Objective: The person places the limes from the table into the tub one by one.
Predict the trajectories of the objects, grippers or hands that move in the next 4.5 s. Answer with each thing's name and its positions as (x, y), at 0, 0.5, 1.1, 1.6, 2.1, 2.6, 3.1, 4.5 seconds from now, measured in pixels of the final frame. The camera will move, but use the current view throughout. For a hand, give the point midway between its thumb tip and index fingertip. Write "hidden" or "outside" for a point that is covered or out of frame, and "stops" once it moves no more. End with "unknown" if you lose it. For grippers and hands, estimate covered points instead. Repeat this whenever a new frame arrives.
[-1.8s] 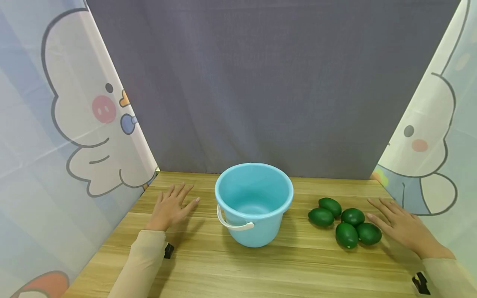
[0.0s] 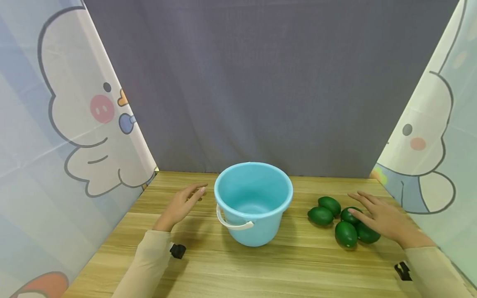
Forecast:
left hand: (203, 189) (207, 187) (211, 188) (214, 188) stops
right hand: (356, 206) (351, 204) (346, 203) (342, 203) (335, 202) (331, 204) stops

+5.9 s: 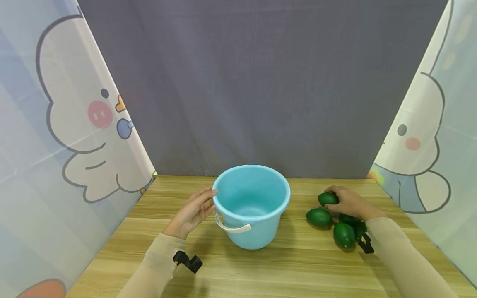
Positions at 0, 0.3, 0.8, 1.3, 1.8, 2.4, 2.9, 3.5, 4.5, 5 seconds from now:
green lime: (328, 200) (329, 199) (328, 198) (326, 196) (324, 194) (320, 190) (316, 187) (314, 184) (310, 181) (307, 179)
right hand: (328, 202) (329, 202) (327, 200) (325, 197) (323, 195) (319, 192) (315, 189) (313, 186) (310, 183) (307, 181)

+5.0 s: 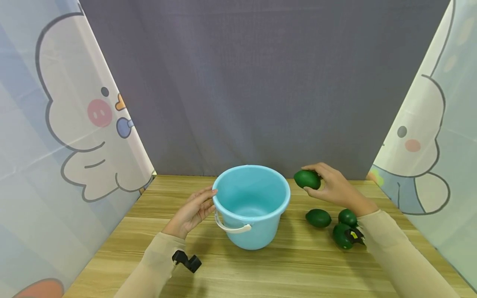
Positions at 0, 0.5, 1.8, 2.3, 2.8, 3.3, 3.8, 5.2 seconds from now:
green lime: (307, 180) (304, 177) (289, 175) (285, 175) (281, 176) (277, 177) (275, 179) (267, 211)
right hand: (307, 181) (303, 179) (288, 178) (283, 178) (278, 179) (275, 180) stops

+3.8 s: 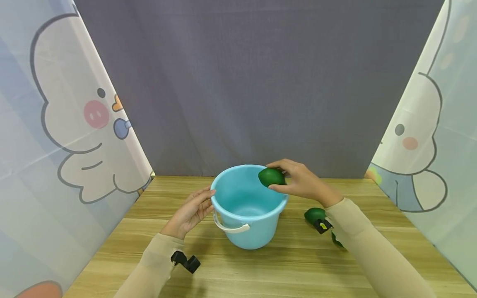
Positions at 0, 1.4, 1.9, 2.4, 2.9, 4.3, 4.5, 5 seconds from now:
green lime: (271, 178) (263, 211) stops
right hand: (270, 181) (269, 181) (276, 181) (283, 182) (292, 184) (308, 197) (309, 199) (311, 205)

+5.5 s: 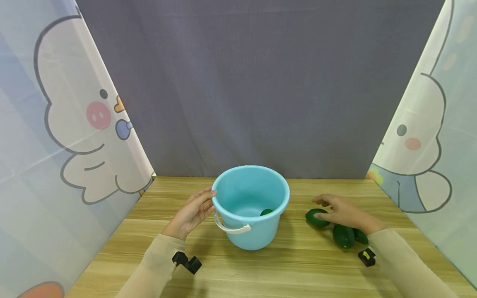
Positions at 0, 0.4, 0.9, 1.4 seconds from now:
right hand: (316, 211) (318, 215) (318, 219) (316, 221)

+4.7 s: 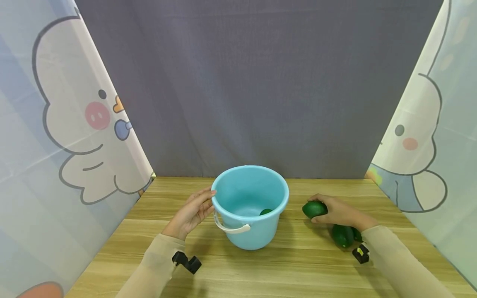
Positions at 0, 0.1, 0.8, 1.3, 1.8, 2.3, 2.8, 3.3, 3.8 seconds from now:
green lime: (315, 209) (315, 209) (314, 203) (311, 200) (310, 196) (309, 193) (308, 192) (308, 188) (307, 185)
right hand: (313, 214) (313, 213) (310, 208) (308, 204) (307, 200) (306, 197) (305, 195) (305, 193) (303, 189)

